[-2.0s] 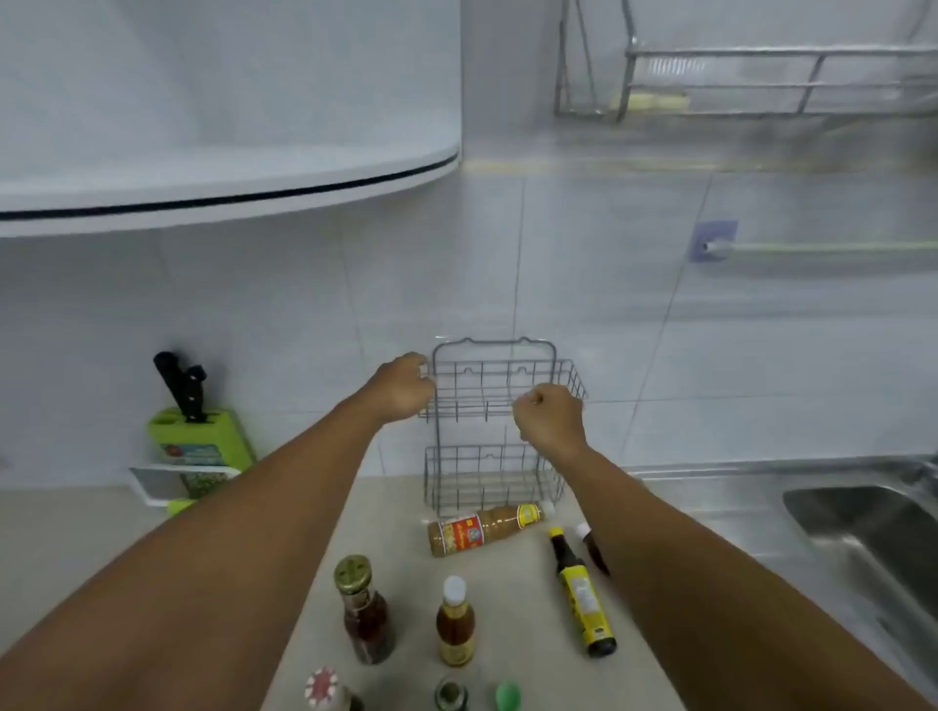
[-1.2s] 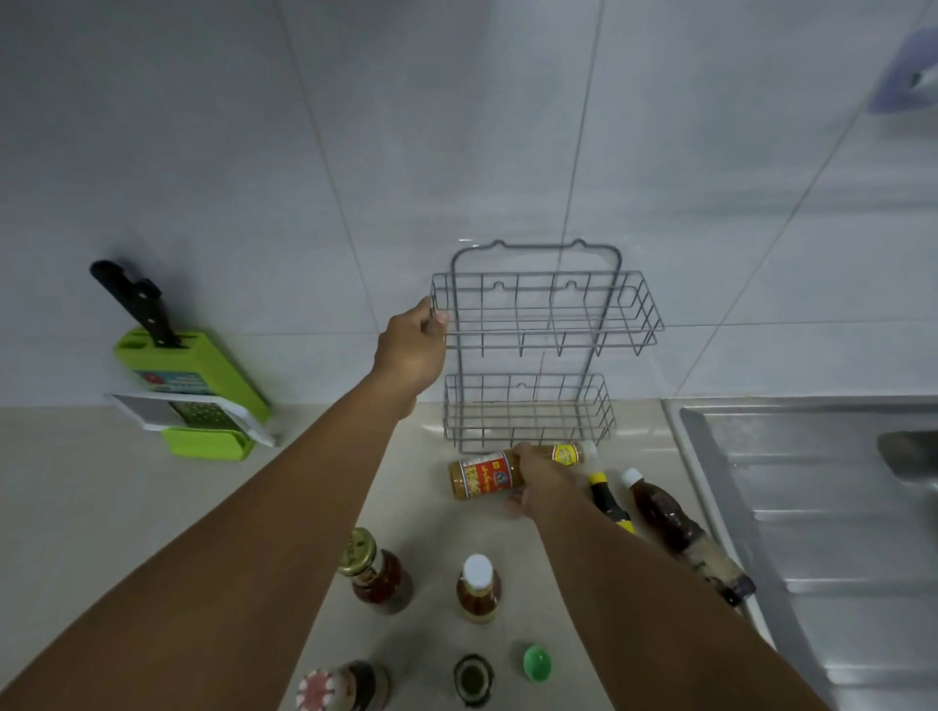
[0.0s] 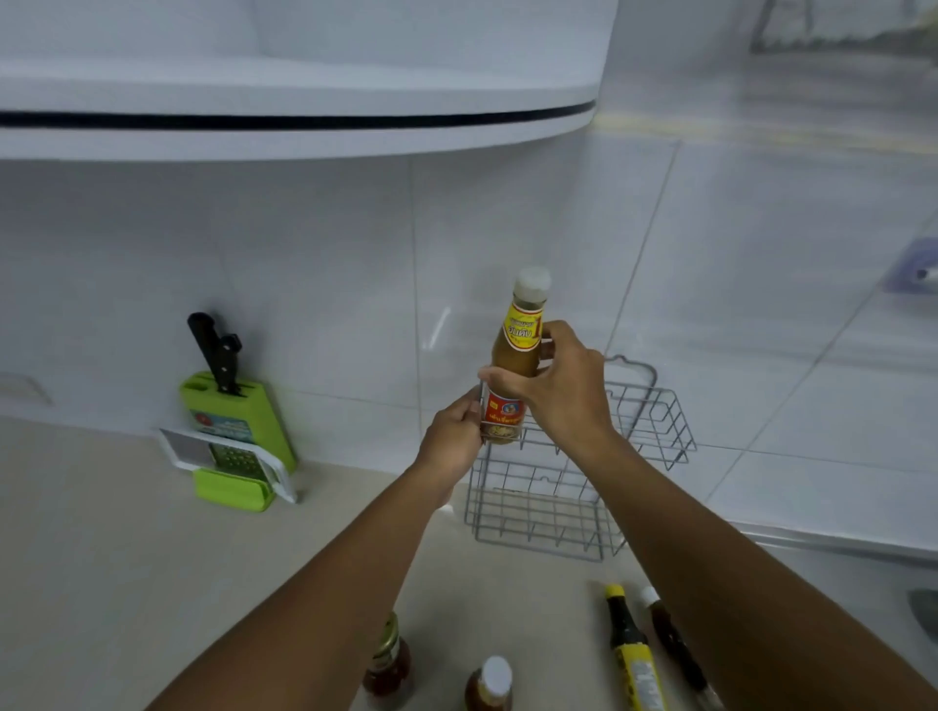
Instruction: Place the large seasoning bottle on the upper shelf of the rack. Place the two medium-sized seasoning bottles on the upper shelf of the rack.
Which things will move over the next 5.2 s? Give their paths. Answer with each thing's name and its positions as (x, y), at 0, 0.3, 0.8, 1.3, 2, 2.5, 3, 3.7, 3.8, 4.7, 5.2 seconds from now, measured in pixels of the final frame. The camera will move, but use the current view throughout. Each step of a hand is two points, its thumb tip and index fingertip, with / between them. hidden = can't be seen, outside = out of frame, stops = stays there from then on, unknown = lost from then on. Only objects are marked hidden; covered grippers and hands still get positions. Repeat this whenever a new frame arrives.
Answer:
yellow-capped dark sauce bottle: (633, 655) (633, 655) (633, 655) (633, 655) (646, 670) (686, 477) (583, 353) (559, 388) (557, 389) (562, 397) (551, 378)
white-capped brown sauce bottle: (679, 649) (679, 649) (679, 649) (679, 649) (726, 666) (790, 474) (645, 360) (600, 388) (598, 387) (599, 386) (597, 378)
left hand: (474, 399)/(489, 383) (472, 398)/(487, 384) (479, 459)/(478, 462) (645, 591)/(643, 593) (670, 650)/(640, 633) (733, 433)/(712, 411) (619, 353)/(601, 326) (568, 346)/(575, 285) (556, 350)/(582, 292) (590, 375)/(608, 350) (307, 658)/(351, 613)
right hand: (483, 367)/(530, 328) (471, 366)/(522, 326) (492, 420)/(521, 369) (706, 597)/(702, 573) (708, 672)/(717, 666) (764, 465)/(746, 448) (614, 380)/(640, 351) (587, 410)/(593, 381) (587, 409)/(588, 381) (588, 422)/(622, 370) (376, 662)/(364, 590)

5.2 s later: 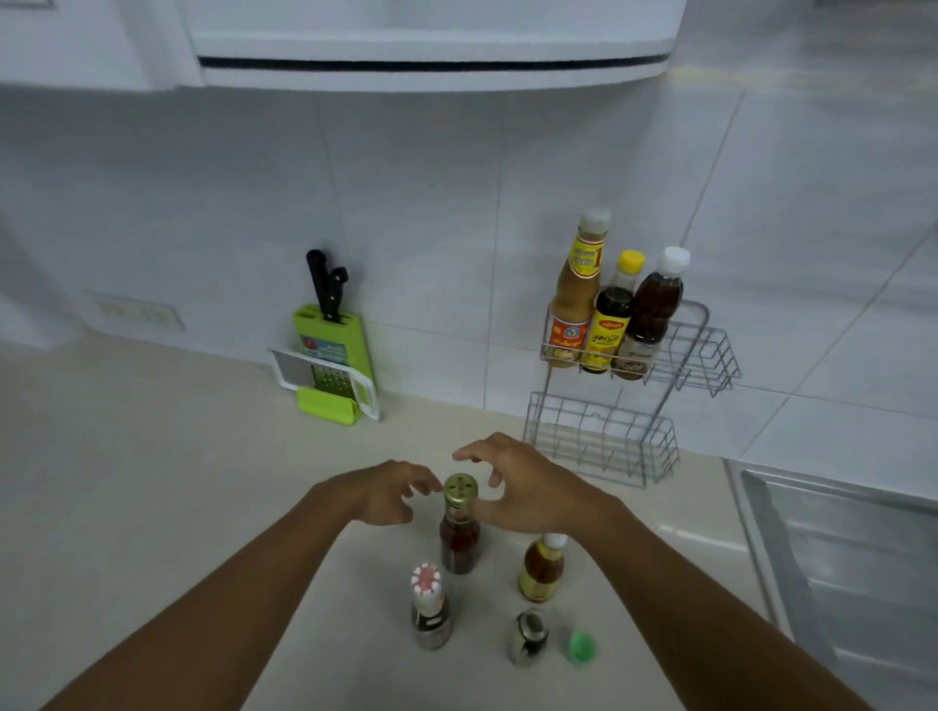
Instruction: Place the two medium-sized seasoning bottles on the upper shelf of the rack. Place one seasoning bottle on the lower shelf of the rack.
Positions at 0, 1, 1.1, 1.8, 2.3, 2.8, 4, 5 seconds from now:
gold-capped red sauce bottle: (460, 528) (432, 456) (432, 441) (498, 393) (543, 359) (560, 381) (545, 406) (545, 406)
left hand: (403, 513)/(434, 489) (454, 482)/(462, 480) (455, 469)/(466, 469) (533, 410)/(518, 405) (557, 374)/(552, 355) (601, 412)/(570, 357) (526, 442)/(539, 424) (493, 444)/(508, 430)
right hand: (464, 503)/(453, 458) (504, 411)/(475, 383) (509, 387)/(489, 362) (546, 310)/(563, 348) (584, 286)/(583, 321) (564, 353)/(565, 343) (538, 394)/(549, 389) (576, 427)/(569, 414)

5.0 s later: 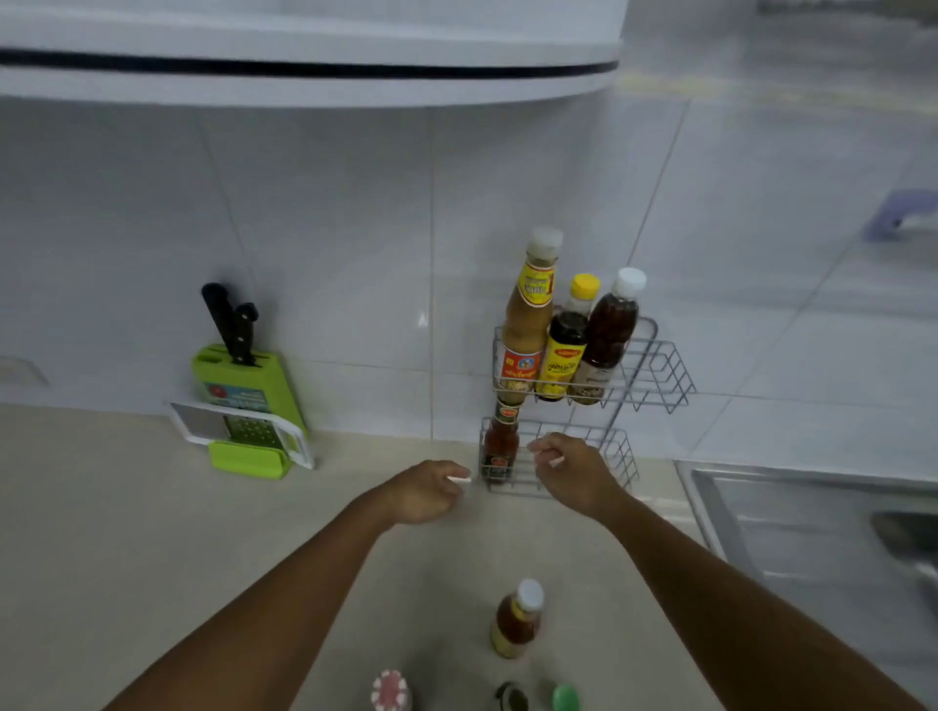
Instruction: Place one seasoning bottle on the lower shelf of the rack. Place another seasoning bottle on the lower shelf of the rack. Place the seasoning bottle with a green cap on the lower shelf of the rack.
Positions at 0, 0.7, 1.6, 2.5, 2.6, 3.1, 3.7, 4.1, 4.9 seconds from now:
small white-capped chili sauce bottle: (517, 620) (517, 587) (545, 476) (570, 451) (566, 442) (544, 451) (539, 455) stops
green bottle cap: (564, 698) (564, 698) (564, 698) (564, 698) (564, 698) (564, 698) (564, 698) (564, 698) outside
left hand: (454, 497)/(468, 476) (521, 628)/(533, 555) (533, 523)/(536, 474) (495, 495)/(480, 460) (486, 494)/(478, 463) (515, 454)/(496, 422) (503, 458)/(492, 424) (429, 492)/(446, 472) outside/(486, 666)
right hand: (542, 466)/(532, 450) (541, 561)/(544, 545) (602, 421)/(589, 445) (574, 461)/(580, 436) (576, 454)/(580, 427) (548, 448)/(555, 430) (541, 454)/(546, 431) (588, 462)/(575, 431) outside

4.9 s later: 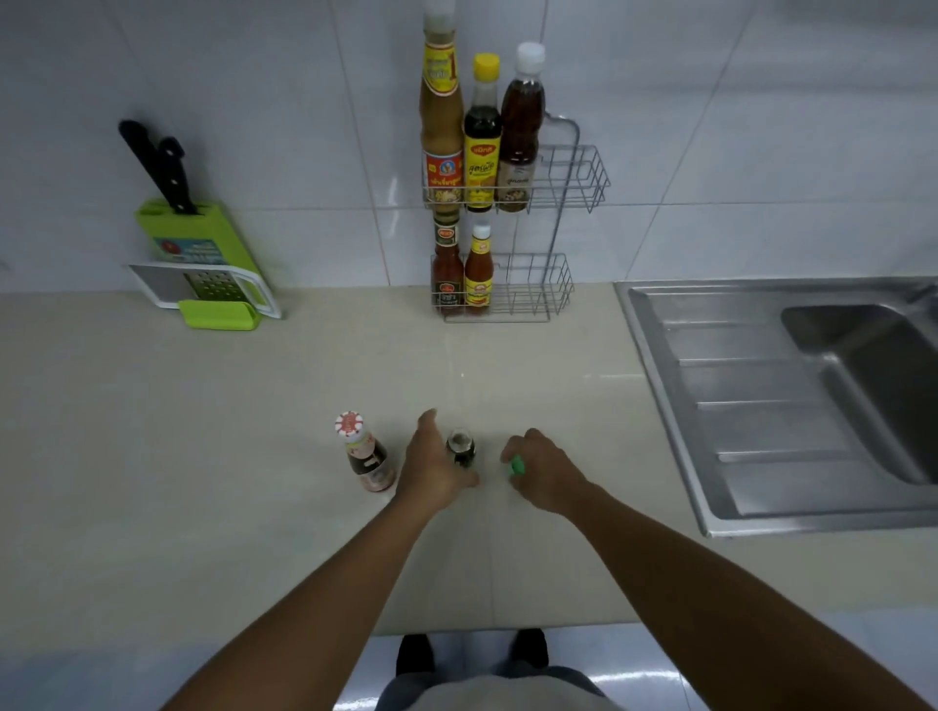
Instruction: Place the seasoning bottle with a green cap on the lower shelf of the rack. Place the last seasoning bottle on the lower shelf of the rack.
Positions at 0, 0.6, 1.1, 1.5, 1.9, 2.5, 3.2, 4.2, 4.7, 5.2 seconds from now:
small green-labelled bottle: (462, 453) (487, 390) (452, 347) (467, 317) (457, 327) (470, 316) (496, 250) (508, 285) stops
green bottle cap: (517, 465) (524, 346) (513, 276) (506, 277) (499, 250) (512, 223) (522, 205) (511, 257) stops
left hand: (485, 482)/(438, 419) (504, 412)/(501, 384) (443, 374)/(487, 360) (464, 358)/(481, 329) (469, 342)/(496, 337) (508, 331)/(491, 324) (505, 285)/(493, 246) (442, 294)/(445, 268) (431, 310)/(429, 287) (361, 413)/(389, 390)
right hand: (518, 478)/(509, 460) (527, 367)/(511, 332) (522, 297)/(485, 259) (461, 242)/(500, 279) (462, 216)/(503, 260) (493, 225)/(469, 244) (491, 246)/(490, 239) (502, 284)/(507, 272) (507, 303)/(518, 268) (498, 329)/(479, 310)

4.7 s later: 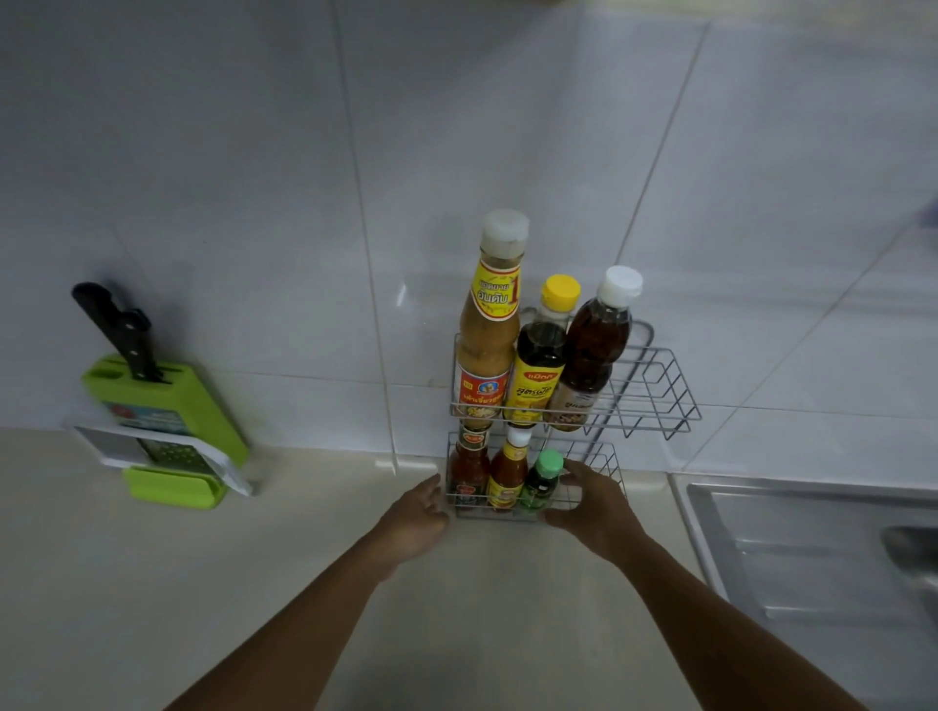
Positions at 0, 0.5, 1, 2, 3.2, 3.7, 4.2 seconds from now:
dark bottle with red-and-white cap: outside outside outside (443, 678) (658, 504) (616, 471) (580, 470)
left hand: (441, 521)/(441, 478) (323, 697)/(370, 660) outside outside (468, 585)/(467, 527) (467, 526)/(459, 478) (474, 512)/(469, 466)
right hand: (542, 520)/(556, 466) (535, 600)/(511, 565) outside (506, 689)/(490, 696) (662, 524)/(670, 521) (600, 475)/(622, 473) (554, 473)/(585, 478)

